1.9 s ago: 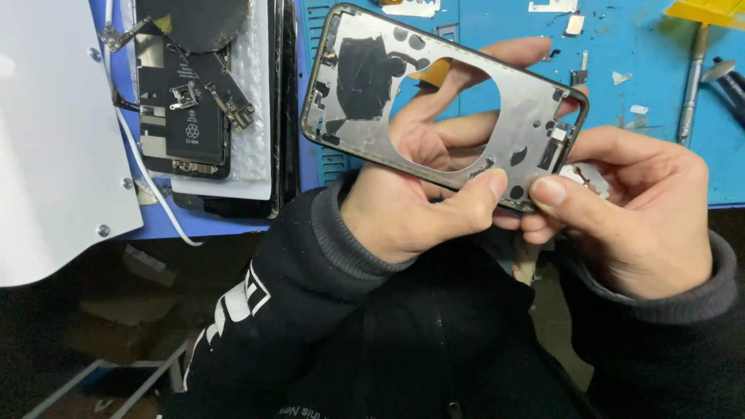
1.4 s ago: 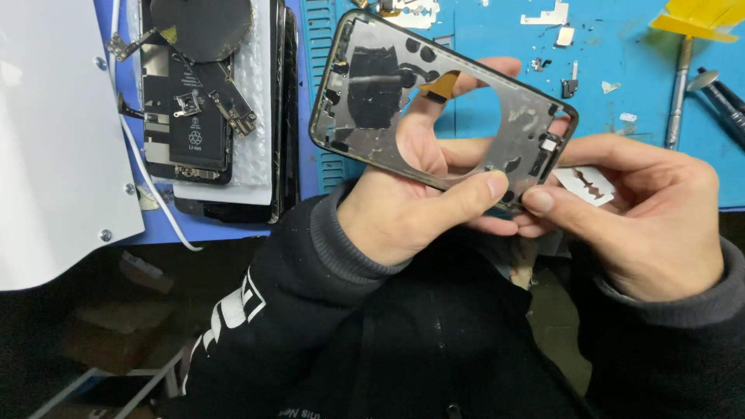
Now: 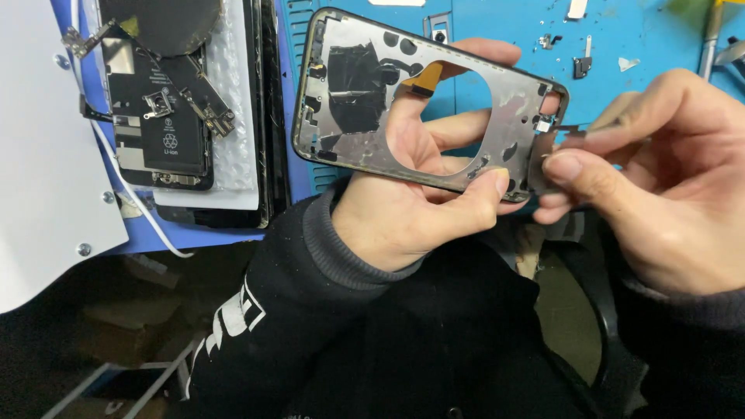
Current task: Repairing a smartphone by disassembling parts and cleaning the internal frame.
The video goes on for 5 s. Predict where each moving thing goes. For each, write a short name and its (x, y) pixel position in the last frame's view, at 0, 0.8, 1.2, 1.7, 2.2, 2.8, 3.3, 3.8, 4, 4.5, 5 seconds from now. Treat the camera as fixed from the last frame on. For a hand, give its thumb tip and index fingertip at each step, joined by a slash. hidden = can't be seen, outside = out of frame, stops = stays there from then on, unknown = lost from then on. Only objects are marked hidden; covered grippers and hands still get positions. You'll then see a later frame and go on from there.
double-edge razor blade: (554, 161) (546, 149) (538, 152) (533, 157) (530, 155) (525, 159) (522, 159) (516, 161) (515, 162) (519, 160) (526, 157)
left hand: (499, 180)/(494, 59) (506, 184)/(513, 65) (504, 187)/(515, 71) (500, 193)/(520, 88) (496, 191)/(514, 82) (491, 191)/(527, 86) (487, 184)/(517, 77) (491, 181)/(520, 80) (493, 178)/(520, 77) (493, 176)/(521, 78) (493, 185)/(526, 71)
right hand: (569, 149)/(608, 140) (551, 135)/(584, 141) (547, 137)/(562, 127) (546, 142)/(549, 136) (542, 143)/(546, 133) (539, 145)/(536, 133) (535, 145)/(538, 136) (540, 143)/(534, 127) (543, 146)/(533, 126) (552, 146)/(544, 125) (550, 150)/(552, 125)

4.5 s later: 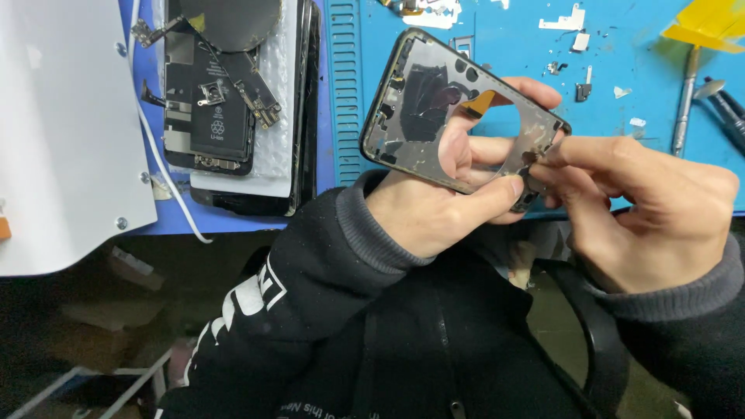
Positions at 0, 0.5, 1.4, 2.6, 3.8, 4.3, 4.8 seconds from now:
black phone frame with silver plate: (463, 122) (464, 124) (464, 126) (465, 124) (488, 123) (484, 120) (479, 138)
double-edge razor blade: (536, 172) (540, 171) (533, 177) (650, 193) (571, 186) (638, 167) (573, 160)
left hand: (513, 185)/(540, 104) (514, 192)/(545, 99) (519, 191)/(550, 100) (529, 209)/(539, 98) (535, 183)/(552, 66) (524, 172)/(515, 57) (526, 176)/(503, 66)
right hand: (563, 161)/(560, 143) (560, 166)/(563, 145) (548, 173)/(559, 151) (666, 189)/(695, 174) (581, 185)/(588, 164) (643, 165)/(670, 148) (591, 159)/(607, 151)

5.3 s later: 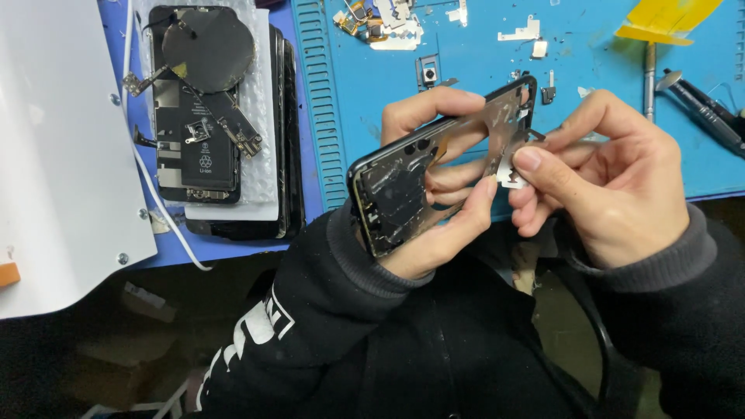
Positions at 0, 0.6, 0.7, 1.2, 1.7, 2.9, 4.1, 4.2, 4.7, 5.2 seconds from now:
left hand: (488, 187)/(461, 111) (480, 182)/(458, 111) (479, 182)/(459, 112) (480, 180)/(461, 113) (476, 184)/(465, 118) (479, 179)/(460, 111) stops

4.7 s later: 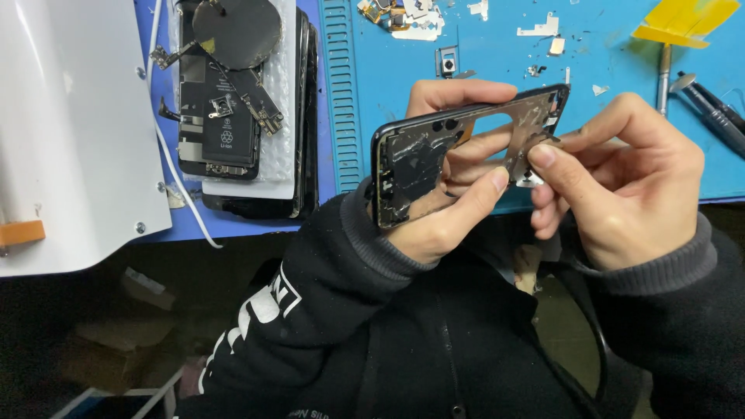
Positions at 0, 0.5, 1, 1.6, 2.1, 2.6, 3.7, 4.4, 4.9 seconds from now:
black phone frame with silver plate: (468, 154) (468, 152) (466, 151) (467, 153) (455, 150) (446, 136) (447, 134) (465, 152) (474, 160)
double-edge razor blade: (537, 159) (535, 160) (532, 163) (533, 164) (551, 165) (600, 214) (563, 182) (531, 173) (526, 173)
left hand: (498, 174)/(487, 105) (497, 172)/(489, 101) (496, 178)/(492, 102) (495, 173)/(484, 103) (491, 174)/(472, 91) (485, 167)/(458, 73) (484, 176)/(465, 66) (489, 191)/(501, 86) (487, 193)/(520, 109)
right hand: (541, 151)/(568, 158) (539, 152)/(565, 162) (541, 158)/(561, 164) (543, 155)/(572, 161) (565, 148)/(596, 157) (615, 209)/(639, 210) (576, 174)/(602, 160) (544, 162)/(561, 148) (534, 161)/(546, 147)

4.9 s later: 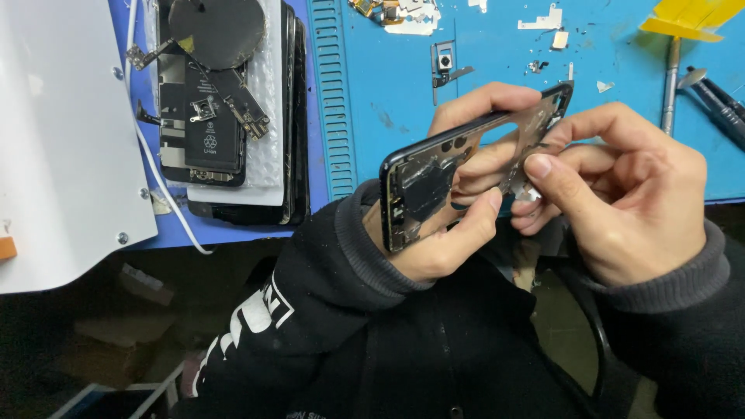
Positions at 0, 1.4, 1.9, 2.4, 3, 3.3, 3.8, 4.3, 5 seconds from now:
double-edge razor blade: (529, 175) (520, 186) (519, 200) (518, 207) (560, 177) (537, 179) (528, 180) (515, 184) (562, 164)
left hand: (487, 198)/(524, 109) (489, 213)/(525, 116) (490, 218)/(527, 131) (491, 221)/(533, 138) (489, 200)/(516, 92) (497, 206)/(526, 99) (491, 206)/(530, 97) (489, 209)/(517, 113) (490, 207)/(529, 108)
right hand: (538, 163)/(551, 148) (554, 172)/(535, 143) (546, 182)/(508, 158) (559, 189)/(479, 164) (566, 162)/(577, 147) (543, 171)/(553, 157) (540, 169)/(544, 153) (540, 165)/(528, 140) (575, 171)/(546, 134)

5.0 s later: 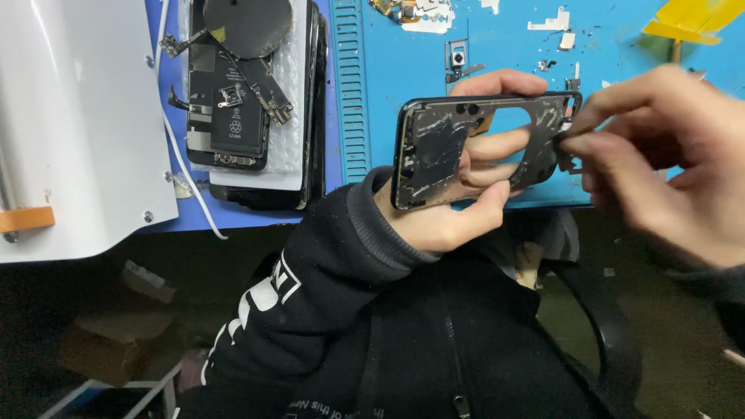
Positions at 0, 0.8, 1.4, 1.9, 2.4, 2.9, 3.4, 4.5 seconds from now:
double-edge razor blade: (568, 152) (537, 170) (528, 175) (526, 182) (559, 166) (540, 169) (530, 172) (550, 164)
left hand: (498, 192)/(538, 95) (502, 192)/(530, 90) (500, 197)/(546, 124) (502, 194)/(534, 99) (506, 188)/(532, 91) (506, 187)/(538, 85) (501, 188)/(557, 117) (510, 186)/(541, 83)
right hand: (580, 160)/(553, 123) (547, 160)/(558, 148) (559, 159)/(536, 132) (576, 195)/(523, 147) (569, 156)/(577, 140) (547, 159)/(560, 145) (551, 155)/(558, 144) (558, 155)/(570, 140)

